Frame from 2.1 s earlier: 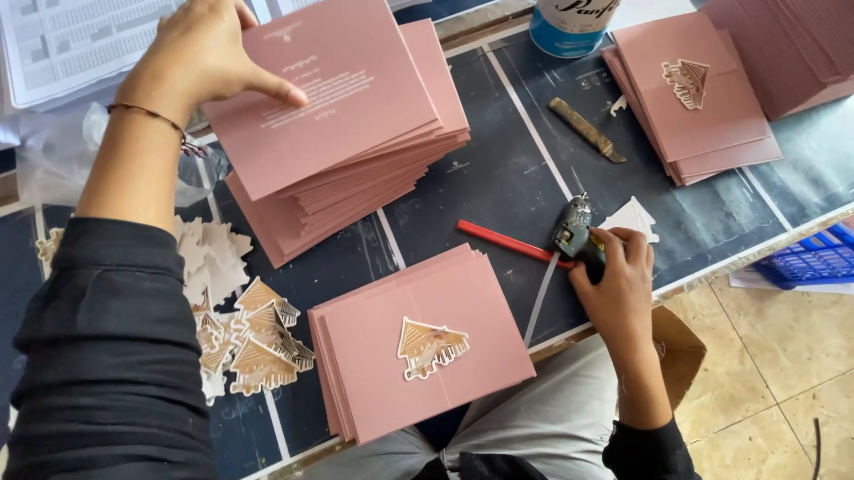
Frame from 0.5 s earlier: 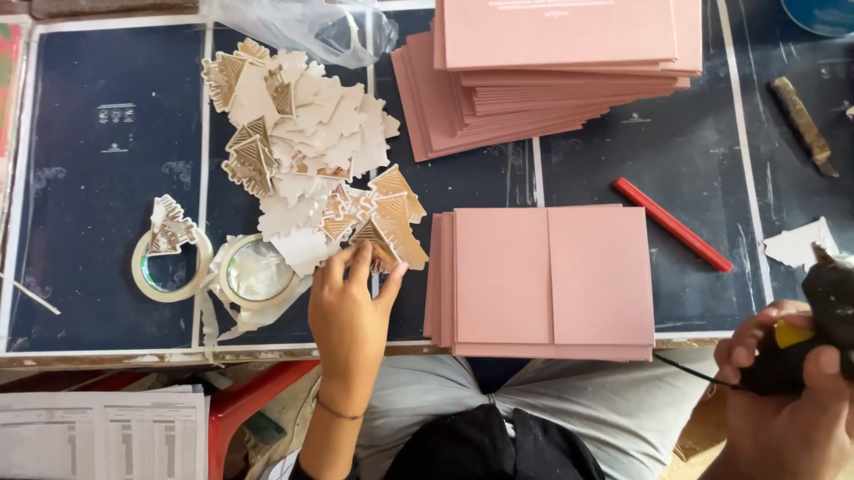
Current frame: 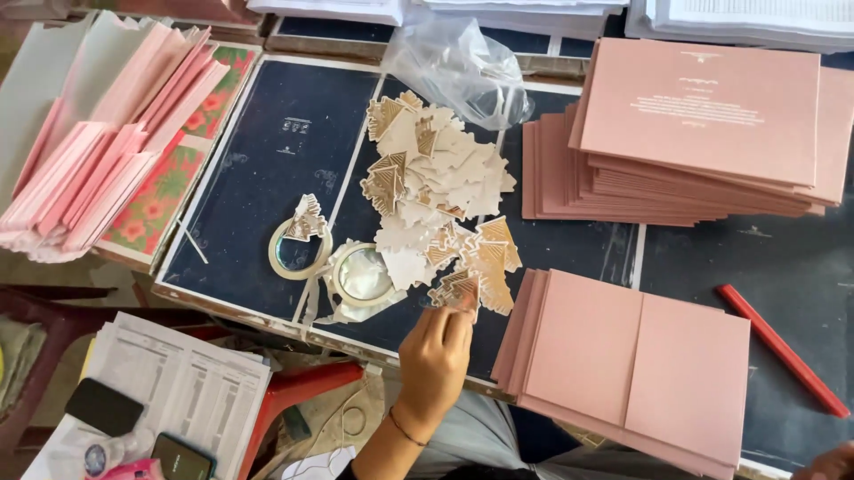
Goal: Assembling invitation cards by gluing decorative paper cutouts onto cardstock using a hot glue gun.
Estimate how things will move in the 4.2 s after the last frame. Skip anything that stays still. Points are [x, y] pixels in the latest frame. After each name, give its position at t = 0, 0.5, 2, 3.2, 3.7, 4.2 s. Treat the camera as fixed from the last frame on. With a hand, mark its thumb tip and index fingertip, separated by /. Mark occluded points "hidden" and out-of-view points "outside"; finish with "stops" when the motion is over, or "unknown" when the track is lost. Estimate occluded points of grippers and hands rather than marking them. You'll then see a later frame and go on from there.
black hot glue gun: outside outside [765, 439] outside outside outside
gold and white house-shaped paper cutout: [456, 291] [484, 278] [643, 336] [618, 329] [606, 305] [670, 338]
left hand: [474, 311]/[469, 320] [468, 295]/[467, 290] [612, 348]/[590, 350] [587, 339]/[576, 338] [582, 333]/[576, 336] [632, 355]/[628, 352]

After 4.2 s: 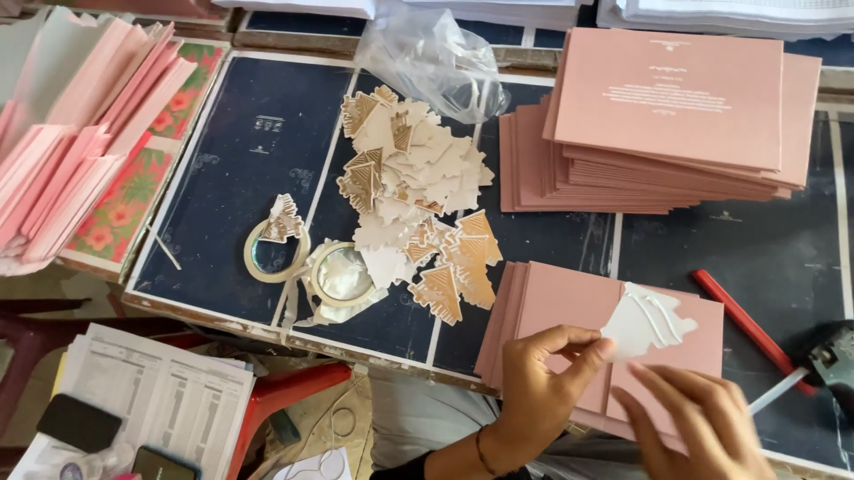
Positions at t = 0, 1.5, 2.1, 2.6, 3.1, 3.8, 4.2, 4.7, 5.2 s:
gold and white house-shaped paper cutout: [646, 321] [601, 355] [646, 352] [612, 349] [593, 357] [591, 360] [589, 360] [588, 358] hidden
left hand: [610, 340]/[606, 337] [604, 352]/[595, 352] [632, 286]/[615, 280] [598, 348]/[590, 343] [602, 352]/[588, 356] [599, 354]/[586, 358] [599, 355]/[586, 360] [594, 361]/[571, 359] [734, 365]/[746, 284]
right hand: [631, 380]/[643, 367] [671, 363]/[672, 351] [715, 369]/[712, 354] [688, 365]/[690, 354] [660, 363]/[662, 357] [660, 363]/[657, 357] [658, 362]/[656, 359] [657, 362]/[656, 358] [785, 389]/[810, 374]

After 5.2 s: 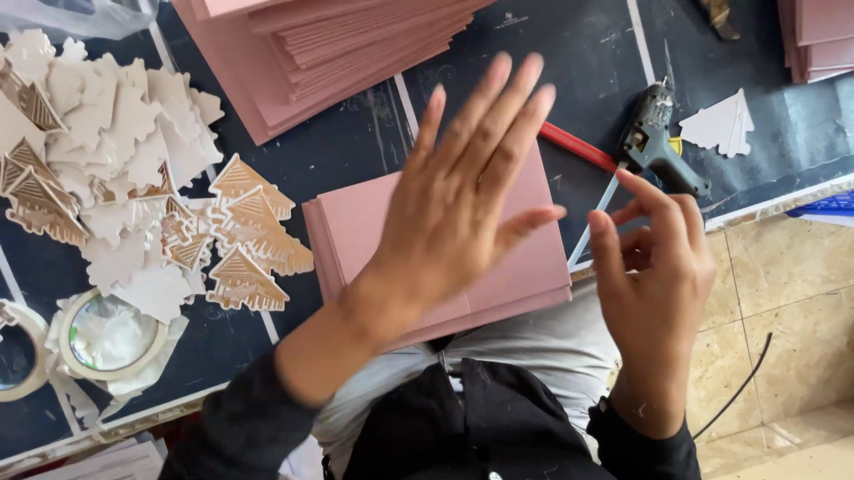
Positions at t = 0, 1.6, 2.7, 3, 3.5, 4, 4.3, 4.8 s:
black hot glue gun: [651, 139] [784, 147] [692, 215] [632, 296] [556, 323] [548, 322] [543, 335] [563, 301]
gold and white house-shaped paper cutout: [244, 281] [244, 281] [218, 294] [275, 301] [434, 278] [432, 272] [426, 260] [433, 265]
right hand: [601, 206]/[620, 176] [744, 176]/[752, 156] [663, 254]/[647, 238] [601, 314]/[588, 280] [520, 332]/[538, 322] [512, 330]/[544, 330] [510, 340]/[543, 337] [524, 306]/[555, 313]

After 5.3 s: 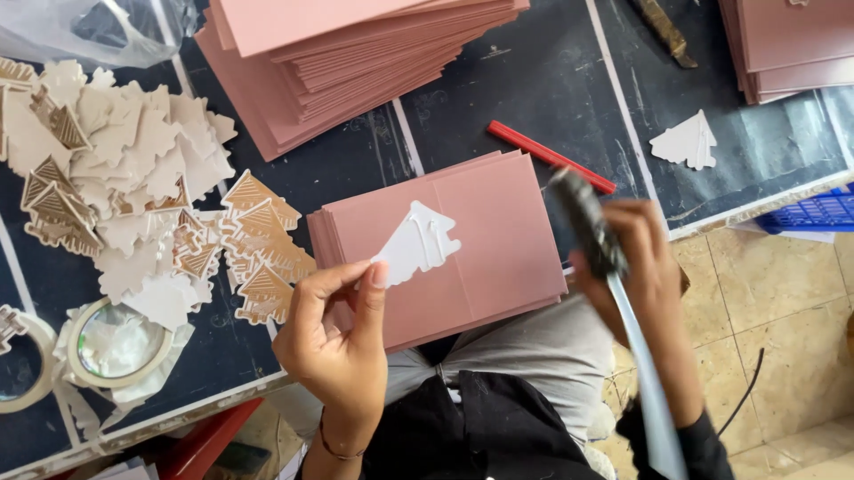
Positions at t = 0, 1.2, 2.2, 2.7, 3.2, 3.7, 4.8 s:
black hot glue gun: [587, 224] [612, 157] [612, 157] [612, 157] [612, 157] [612, 157] [620, 160]
gold and white house-shaped paper cutout: [418, 243] [428, 244] [454, 260] stops
left hand: [377, 271]/[364, 269] [448, 277]/[407, 261] [433, 280]/[424, 290] [434, 281]/[425, 292] [435, 279]/[425, 299] [436, 284]/[407, 301] unknown
right hand: [576, 255]/[601, 227] [476, 258]/[475, 248] [489, 252]/[493, 245] [489, 254]/[493, 250] [491, 254]/[496, 255] [490, 256]/[500, 257] [630, 198]/[645, 156]

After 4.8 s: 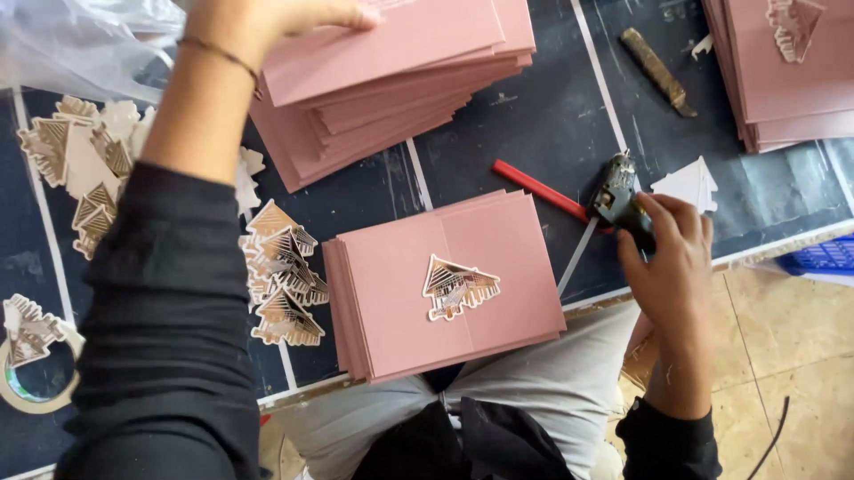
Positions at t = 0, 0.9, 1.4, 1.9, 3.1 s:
black hot glue gun: [617, 199] [761, 223] [729, 270] [688, 273] [530, 338]
gold and white house-shaped paper cutout: [284, 320] [284, 320] [284, 320] [250, 327] [447, 308]
right hand: [627, 235]/[641, 196] [726, 252]/[725, 227] [719, 284]/[702, 261] [669, 298]/[652, 287] [506, 349]/[531, 352]

